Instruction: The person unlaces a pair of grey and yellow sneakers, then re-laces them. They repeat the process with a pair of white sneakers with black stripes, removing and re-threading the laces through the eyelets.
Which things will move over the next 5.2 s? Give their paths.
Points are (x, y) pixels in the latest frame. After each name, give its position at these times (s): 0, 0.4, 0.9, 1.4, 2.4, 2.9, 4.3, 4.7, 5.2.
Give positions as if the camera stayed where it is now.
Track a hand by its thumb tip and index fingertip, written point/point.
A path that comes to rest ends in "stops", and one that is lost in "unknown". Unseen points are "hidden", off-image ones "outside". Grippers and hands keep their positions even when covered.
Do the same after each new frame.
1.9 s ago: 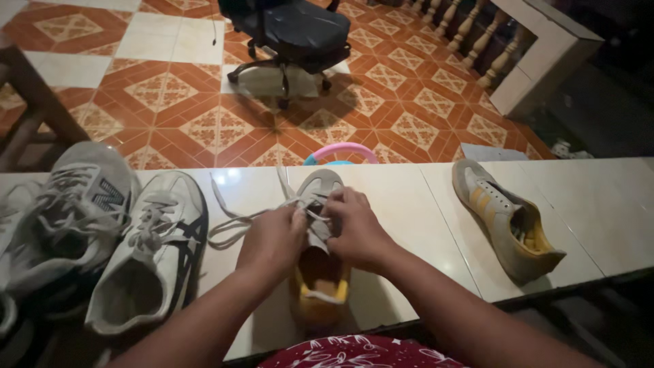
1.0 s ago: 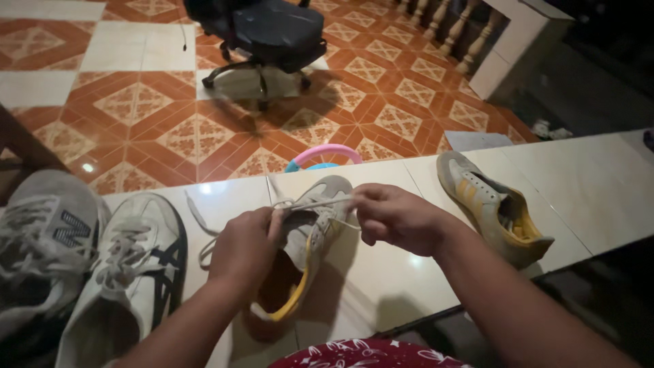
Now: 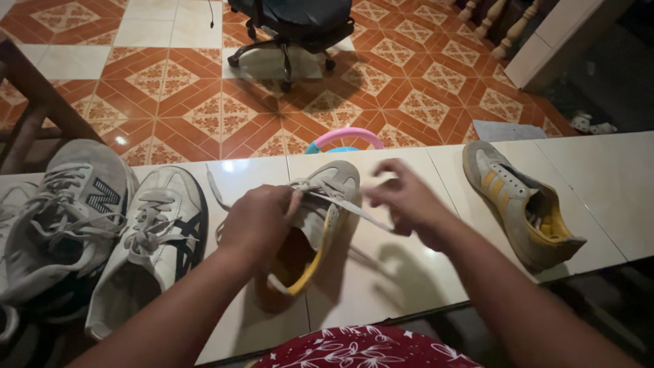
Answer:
grey and yellow sneaker: (307, 233) (307, 234) (310, 230) (314, 237) (340, 243) (342, 248) (338, 241) (343, 237) (339, 235)
off-white shoelace: (322, 198) (305, 193) (352, 213) (324, 193) (325, 197) (319, 203) (264, 208) (288, 200) (270, 221)
left hand: (299, 194)/(289, 205) (303, 199)/(296, 201) (301, 197)/(290, 203) (319, 201)/(323, 186) (309, 187)/(317, 209) (305, 203)/(308, 218) (340, 203)/(330, 200) (276, 180)/(279, 192) (240, 189)/(222, 167)
right hand: (369, 190)/(375, 180) (321, 195)/(319, 192) (401, 180)/(393, 183) (334, 215)/(335, 181) (349, 204)/(351, 197) (350, 209)/(349, 198) (356, 205)/(354, 200) (366, 205)/(362, 195) (362, 206)/(350, 172)

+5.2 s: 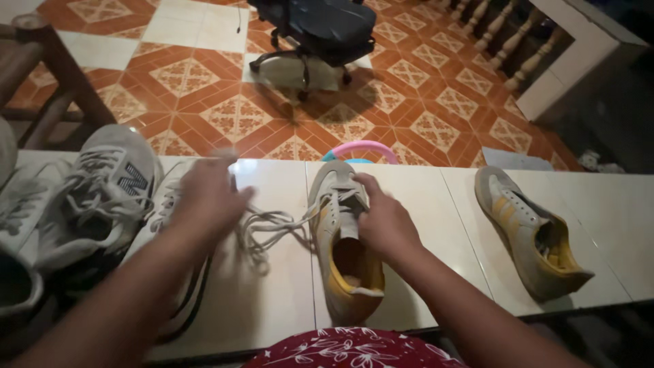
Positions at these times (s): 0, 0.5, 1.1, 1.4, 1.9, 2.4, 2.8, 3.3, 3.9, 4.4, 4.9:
grey and yellow sneaker: (343, 241) (346, 241) (312, 240) (307, 231) (308, 233) (308, 236) (310, 226) (321, 245) (326, 242) (329, 238) (334, 240)
off-white shoelace: (278, 222) (264, 217) (329, 203) (339, 199) (338, 198) (313, 190) (374, 196) (337, 198) (352, 202) (348, 192) (349, 194)
left hand: (251, 188)/(235, 165) (328, 209)/(325, 207) (318, 195)/(299, 196) (308, 193)/(287, 196) (305, 198)/(289, 198) (309, 196)/(297, 200) (295, 193)/(286, 196) (331, 207)/(326, 188) (342, 218)/(345, 207) (342, 200)/(336, 194) (342, 195)/(335, 197)
right hand: (369, 215)/(359, 180) (350, 219)/(341, 206) (363, 211)/(358, 219) (394, 194)/(387, 211) (407, 192)/(409, 191) (321, 192)/(320, 200) (471, 161)/(471, 171) (342, 210)/(362, 203) (363, 219)/(357, 193) (347, 203)/(352, 188) (355, 210)/(347, 205)

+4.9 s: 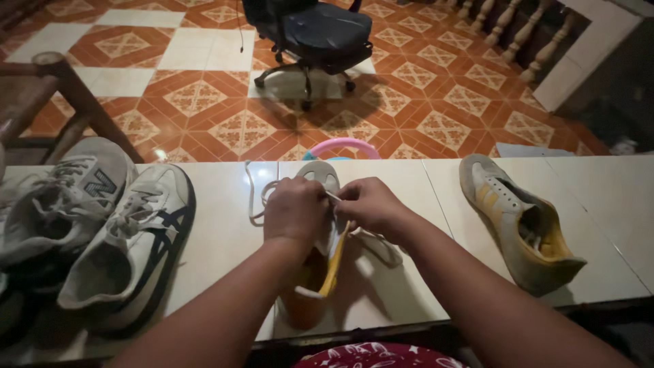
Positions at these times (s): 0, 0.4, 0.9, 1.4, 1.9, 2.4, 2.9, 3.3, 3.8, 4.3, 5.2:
grey and yellow sneaker: (319, 243) (321, 248) (323, 245) (358, 245) (361, 253) (359, 253) (352, 256) (346, 254) (338, 251) (338, 250) (324, 245)
off-white shoelace: (332, 197) (334, 201) (343, 195) (363, 197) (347, 209) (338, 208) (297, 208) (283, 223) (323, 204) (293, 214) (294, 205)
left hand: (324, 198)/(318, 200) (330, 203)/(323, 204) (338, 199)/(336, 199) (362, 199)/(356, 207) (343, 208)/(347, 220) (329, 213)/(335, 218) (252, 192)/(258, 188) (261, 198)/(263, 214) (330, 203)/(320, 192) (283, 200)/(290, 209) (305, 210)/(303, 211)
right hand: (339, 212)/(333, 208) (336, 214)/(338, 209) (349, 208)/(348, 197) (369, 204)/(368, 200) (365, 212)/(363, 208) (370, 215)/(367, 210) (369, 214)/(367, 207) (361, 211)/(359, 206) (345, 210)/(349, 207) (352, 209)/(353, 208) (353, 217)/(339, 205)

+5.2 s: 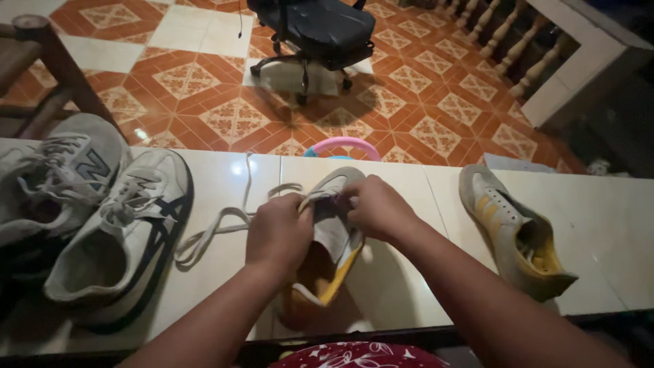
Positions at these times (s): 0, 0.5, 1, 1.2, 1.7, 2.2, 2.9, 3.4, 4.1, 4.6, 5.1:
grey and yellow sneaker: (325, 243) (325, 238) (317, 232) (309, 232) (303, 236) (312, 234) (312, 239) (301, 217) (320, 241) (331, 255) (327, 248)
off-white shoelace: (296, 199) (317, 194) (321, 190) (329, 185) (304, 188) (331, 194) (310, 193) (358, 208) (345, 194) (340, 195) (325, 192)
left hand: (310, 206)/(307, 207) (306, 204)/(305, 201) (296, 199)/(296, 194) (288, 202)/(289, 199) (294, 206)/(294, 190) (294, 205)/(298, 191) (300, 201)/(299, 193) (282, 193)/(282, 182) (331, 198)/(330, 186) (331, 200)/(320, 201) (290, 168)/(300, 182)
right hand: (356, 217)/(342, 203) (374, 191)/(369, 197) (385, 196)/(376, 210) (428, 198)/(413, 204) (320, 198)/(327, 192) (431, 181)/(427, 192) (328, 198)/(327, 196) (439, 189)/(430, 195) (342, 210)/(356, 185) (352, 204)/(354, 180) (338, 222)/(338, 198)

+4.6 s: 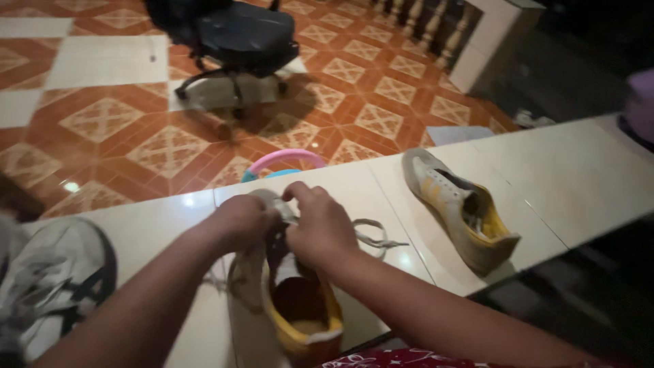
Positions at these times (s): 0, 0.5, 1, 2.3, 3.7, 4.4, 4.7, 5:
grey and yellow sneaker: (288, 278) (277, 276) (276, 275) (294, 279) (285, 275) (246, 275) (252, 278) (250, 283)
off-white shoelace: (286, 213) (266, 216) (246, 217) (262, 198) (315, 244) (338, 222) (322, 237) (342, 219)
left hand: (277, 222)/(268, 224) (223, 202)/(237, 213) (231, 197)/(240, 211) (272, 233)/(245, 204) (271, 240)/(264, 205) (257, 219)/(262, 216) (255, 231)/(263, 213) (252, 235)/(265, 215)
right hand: (294, 223)/(290, 198) (282, 246)/(278, 221) (277, 266)/(266, 252) (251, 215)/(249, 217) (282, 206)/(286, 209) (400, 154)/(405, 155) (304, 210)/(314, 203) (268, 221)/(275, 218)

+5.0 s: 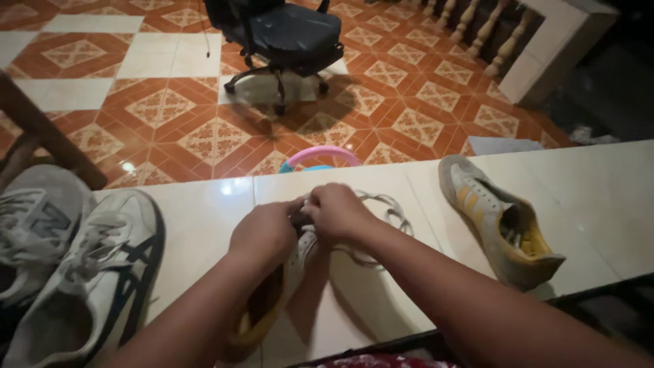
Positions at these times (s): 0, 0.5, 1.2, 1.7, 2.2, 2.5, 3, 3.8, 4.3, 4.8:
grey and yellow sneaker: (284, 268) (290, 260) (286, 258) (288, 263) (288, 262) (284, 263) (286, 260) (286, 261) (293, 255) (296, 242)
off-white shoelace: (378, 220) (370, 238) (353, 216) (376, 212) (362, 215) (388, 207) (386, 214) (290, 202) (287, 283) (290, 291)
left hand: (292, 223)/(305, 206) (291, 225)/(301, 199) (312, 240)/(297, 225) (317, 243)/(302, 225) (320, 242)/(303, 230) (316, 242)/(302, 224) (319, 225)/(303, 213) (275, 230)/(280, 215) (276, 237)/(275, 215) (287, 227)/(280, 204)
right hand: (307, 211)/(313, 210) (358, 201)/(360, 192) (407, 156)/(393, 169) (576, 155)/(564, 168) (354, 217)/(352, 200) (347, 204)/(343, 210) (366, 224)/(384, 183) (306, 201)/(297, 195) (303, 256)/(302, 253) (292, 301)/(285, 283)

